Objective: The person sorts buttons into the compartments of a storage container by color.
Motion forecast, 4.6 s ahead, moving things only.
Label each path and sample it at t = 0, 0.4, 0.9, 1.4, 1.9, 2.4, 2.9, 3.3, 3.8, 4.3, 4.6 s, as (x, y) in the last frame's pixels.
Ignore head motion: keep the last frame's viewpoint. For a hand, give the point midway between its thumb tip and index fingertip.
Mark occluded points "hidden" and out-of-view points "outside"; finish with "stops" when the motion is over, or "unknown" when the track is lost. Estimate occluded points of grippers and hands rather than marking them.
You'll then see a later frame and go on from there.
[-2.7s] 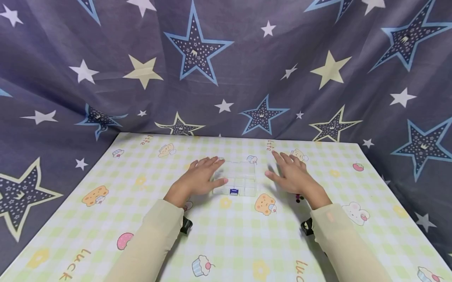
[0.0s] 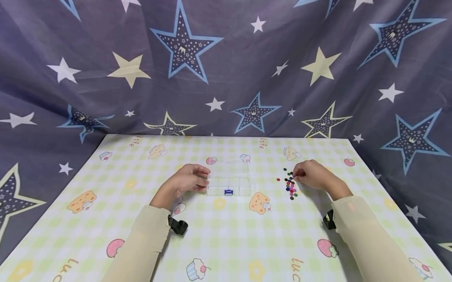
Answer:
small pink button: hidden hidden hidden (294, 177) (291, 173) (273, 170) (253, 172) (245, 175) (245, 179) stops
right hand: (289, 178) (287, 177) (287, 178) (288, 178) (285, 173) (268, 169) (249, 171) (241, 174) (249, 173) (271, 174) (282, 177)

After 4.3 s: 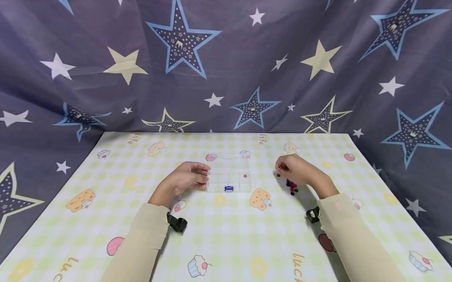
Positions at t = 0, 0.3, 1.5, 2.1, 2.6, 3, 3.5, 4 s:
small pink button: hidden hidden (292, 179) (292, 180) (293, 180) (292, 178) (286, 170) (272, 168)
right hand: (271, 170) (282, 173) (287, 181) (287, 180) (288, 182) (287, 179) (281, 170) (269, 168)

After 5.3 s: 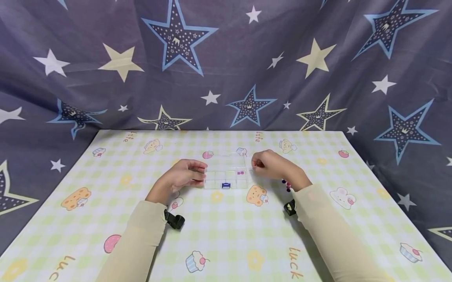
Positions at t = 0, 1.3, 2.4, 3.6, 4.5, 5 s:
small pink button: hidden (289, 182) (289, 181) (284, 175) (263, 168) (251, 167)
right hand: (249, 168) (287, 182) (286, 182) (279, 176) (256, 170) (247, 167)

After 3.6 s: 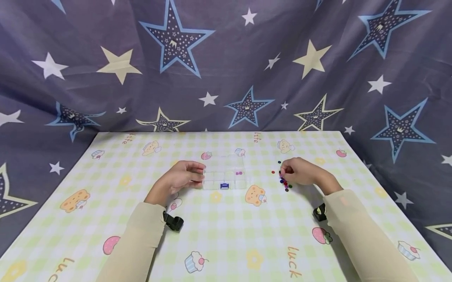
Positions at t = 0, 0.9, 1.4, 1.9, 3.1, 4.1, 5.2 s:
small pink button: (282, 175) (261, 168) (249, 167) (243, 170) (242, 174) hidden hidden
right hand: (277, 176) (254, 171) (245, 168) (240, 169) (274, 174) (280, 181) (281, 180)

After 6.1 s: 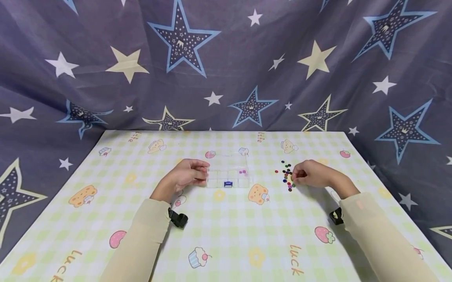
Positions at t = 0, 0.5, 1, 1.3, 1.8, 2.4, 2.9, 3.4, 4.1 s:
small pink button: (289, 184) (289, 184) (288, 185) (287, 186) (287, 185) (282, 179) (268, 171) (252, 169) (244, 172)
right hand: (288, 181) (284, 187) (284, 187) (282, 187) (281, 187) (276, 179) (262, 171) (248, 168) (247, 169)

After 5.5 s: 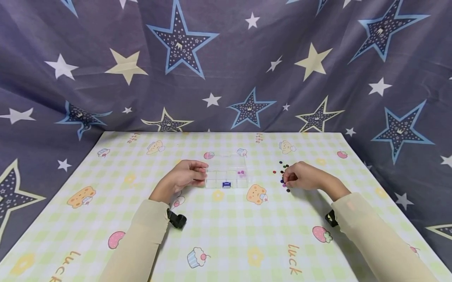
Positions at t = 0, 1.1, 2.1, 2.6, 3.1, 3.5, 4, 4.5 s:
small pink button: (285, 185) (281, 180) (259, 171) (243, 169) (242, 174) stops
right hand: (279, 184) (278, 186) (254, 172) (240, 168) (243, 167) (261, 166) (282, 164) (283, 173)

